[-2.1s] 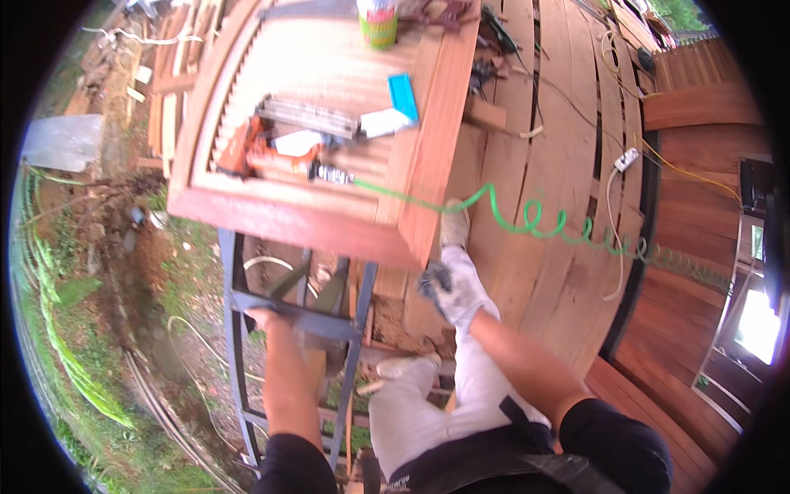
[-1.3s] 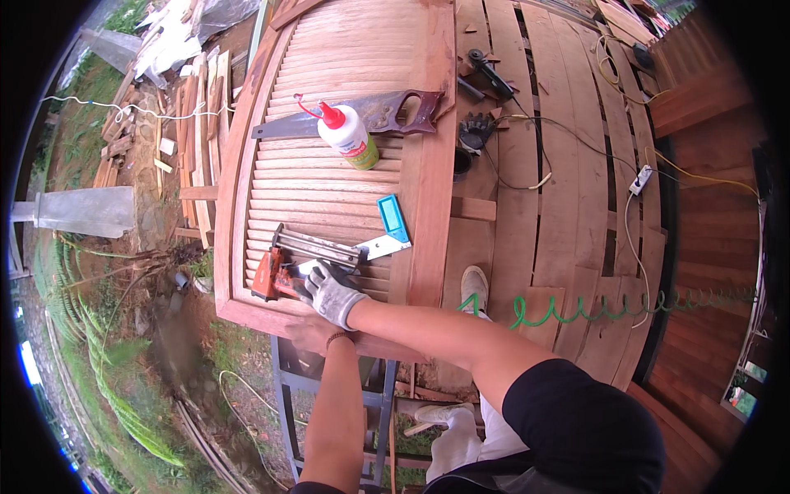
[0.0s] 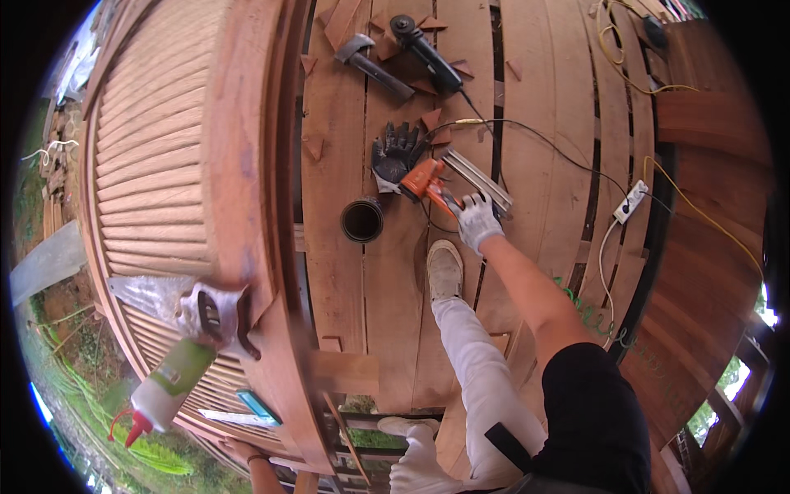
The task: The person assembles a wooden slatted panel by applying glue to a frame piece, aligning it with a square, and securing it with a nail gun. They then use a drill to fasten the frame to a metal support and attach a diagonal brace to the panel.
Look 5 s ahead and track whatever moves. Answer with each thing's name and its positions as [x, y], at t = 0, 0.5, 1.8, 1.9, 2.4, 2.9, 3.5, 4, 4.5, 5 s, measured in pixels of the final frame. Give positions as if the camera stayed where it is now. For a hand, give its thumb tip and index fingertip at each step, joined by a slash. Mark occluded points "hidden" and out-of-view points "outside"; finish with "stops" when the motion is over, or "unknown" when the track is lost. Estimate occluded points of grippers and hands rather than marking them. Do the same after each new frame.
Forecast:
orange pneumatic nail gun: [447, 189] [414, 164] [414, 164] [414, 164] [414, 164] [414, 164] [452, 191] [417, 208] [421, 202] [421, 202]
black angle grinder: [427, 53] [417, 53] [560, 340] [540, 386] outside [476, 461] [477, 396] [478, 396] [478, 416] [467, 454]
left hand: [223, 439]/[221, 439] [226, 457]/[223, 458] [438, 430]/[431, 411] [515, 417]/[507, 379] outside/[426, 485] [489, 442]/[465, 421] [487, 411]/[486, 404] [494, 417]/[491, 405] [496, 433]/[492, 417] [486, 449]/[483, 433]
right hand: [463, 223]/[450, 198] [435, 101]/[444, 74] [569, 385]/[569, 354] [556, 423]/[554, 393] [581, 371]/[562, 355] [631, 346]/[633, 336] [466, 223]/[471, 199] [429, 234]/[427, 207] [516, 273]/[514, 236] [674, 326]/[677, 328]

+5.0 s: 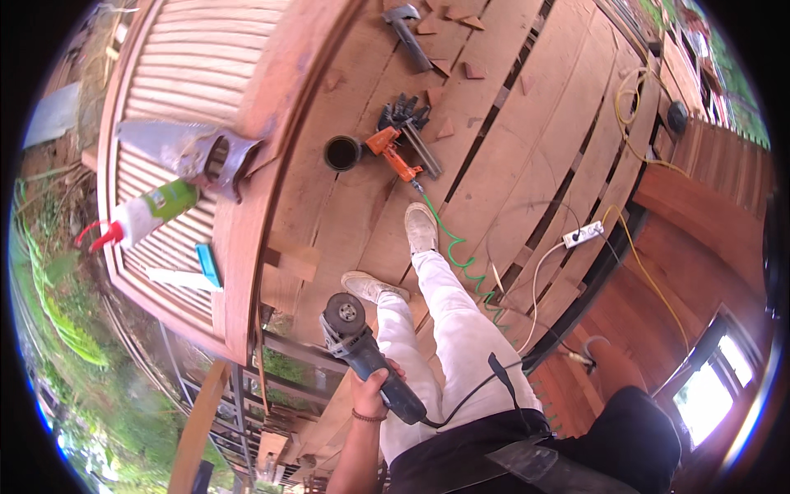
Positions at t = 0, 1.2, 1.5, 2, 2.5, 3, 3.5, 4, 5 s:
black angle grinder: [369, 359] [367, 357] [385, 355] [416, 359] [367, 381] [307, 394] [264, 378] [249, 375] [247, 374]
left hand: [384, 372]/[385, 360] [402, 401]/[388, 386] [409, 395]/[394, 388] [421, 394]/[410, 386] [382, 411]/[363, 402] [320, 418]/[303, 406] [268, 403]/[250, 393] [248, 400]/[232, 390] [246, 401]/[229, 392]
right hand: [580, 360]/[583, 363] [359, 363]/[364, 341] [376, 343]/[384, 336] [409, 342]/[412, 340] [358, 375]/[358, 369] [298, 393]/[301, 386] [263, 375]/[260, 368] [248, 370]/[239, 364] [248, 368]/[238, 364]

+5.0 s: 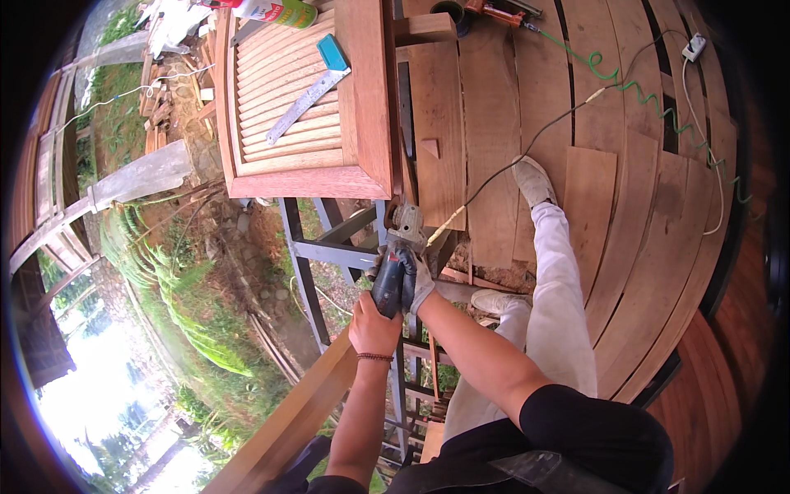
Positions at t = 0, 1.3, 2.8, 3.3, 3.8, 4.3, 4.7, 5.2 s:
black angle grinder: [397, 262] [603, 230] [591, 238] hidden hidden hidden hidden hidden
left hand: [395, 312]/[369, 295] [440, 204]/[424, 182] [575, 338]/[567, 286] [652, 212]/[632, 158] [452, 117]/[456, 123] [433, 86]/[437, 92] outside outside
right hand: [399, 247]/[385, 250] [611, 202]/[599, 195] [596, 242]/[573, 207] unknown

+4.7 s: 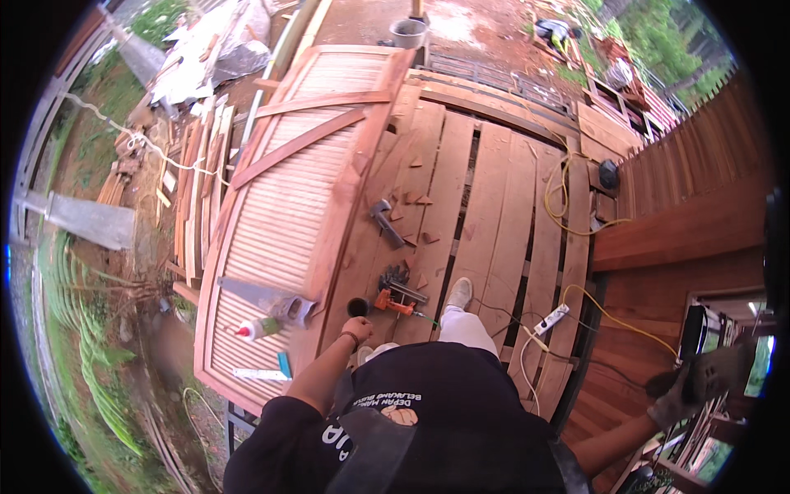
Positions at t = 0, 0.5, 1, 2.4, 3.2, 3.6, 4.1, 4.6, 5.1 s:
black angle grinder: [704, 374] [713, 284] hidden [465, 467] outside [681, 480] [700, 181] [559, 129] [534, 163]
left hand: [371, 328]/[372, 331] [379, 281]/[378, 284] [378, 198]/[375, 204] [487, 169]/[485, 172] [500, 187]/[497, 191] [462, 174]/[459, 176] [436, 142]/[434, 146] [396, 126]/[397, 130] [384, 97]/[369, 89]
right hand: [692, 367]/[719, 368] [711, 272]/[732, 271] unknown

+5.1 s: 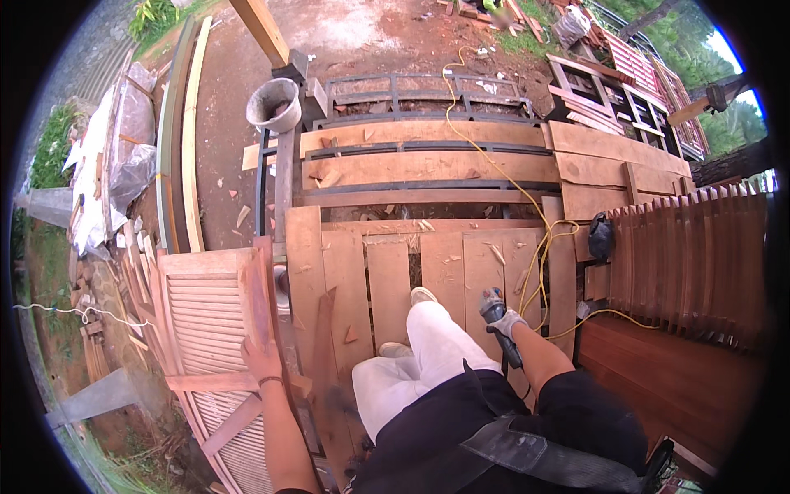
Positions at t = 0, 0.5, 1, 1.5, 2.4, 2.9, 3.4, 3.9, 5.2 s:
black angle grinder: [500, 325] [493, 262] hidden hidden hidden hidden hidden hidden hidden
reddish wooden frame plank: [228, 383] [228, 383] [228, 383] [225, 372] [222, 353] [226, 361] [221, 290] [218, 266] [223, 270]
left hand: [270, 343]/[248, 337] [265, 309]/[247, 309] [273, 313]/[257, 313] [222, 352]/[208, 370] [215, 353]/[206, 341] [215, 357]/[211, 348] [207, 288]/[207, 285] [204, 261]/[192, 274] [200, 253]/[187, 260]
right hand: [489, 328]/[504, 315] [481, 260]/[487, 249] [431, 235]/[432, 223] [418, 226]/[420, 220] [278, 337]/[270, 326] [292, 343]/[288, 342] [290, 275]/[287, 275] [274, 258]/[264, 249] [285, 263]/[277, 254]

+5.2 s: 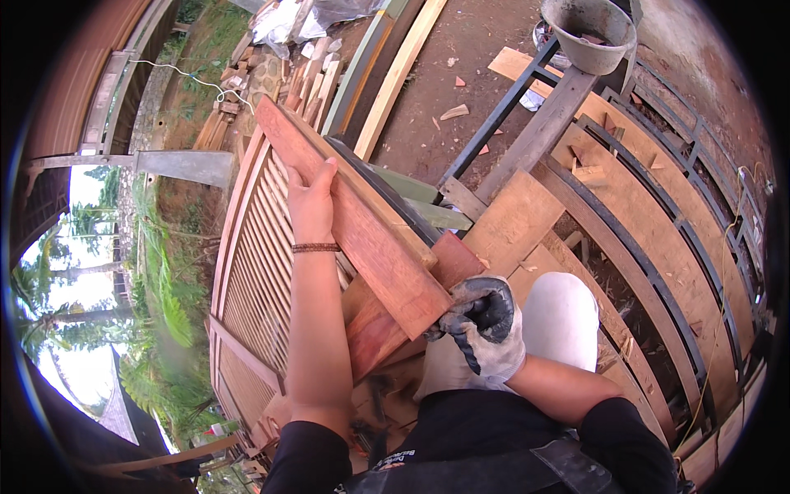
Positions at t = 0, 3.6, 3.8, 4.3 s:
reddish wooden frame plank: [352, 216] [177, 336] stops
try square with blue handle: [242, 433] [242, 433] [242, 430] [255, 448]
left hand: [331, 158]/[309, 148] [257, 442]/[258, 442] [256, 431]/[251, 430] [250, 453]/[251, 455]
right hand: [461, 322]/[462, 290] [457, 467]/[471, 458] [455, 485]/[471, 478] outside

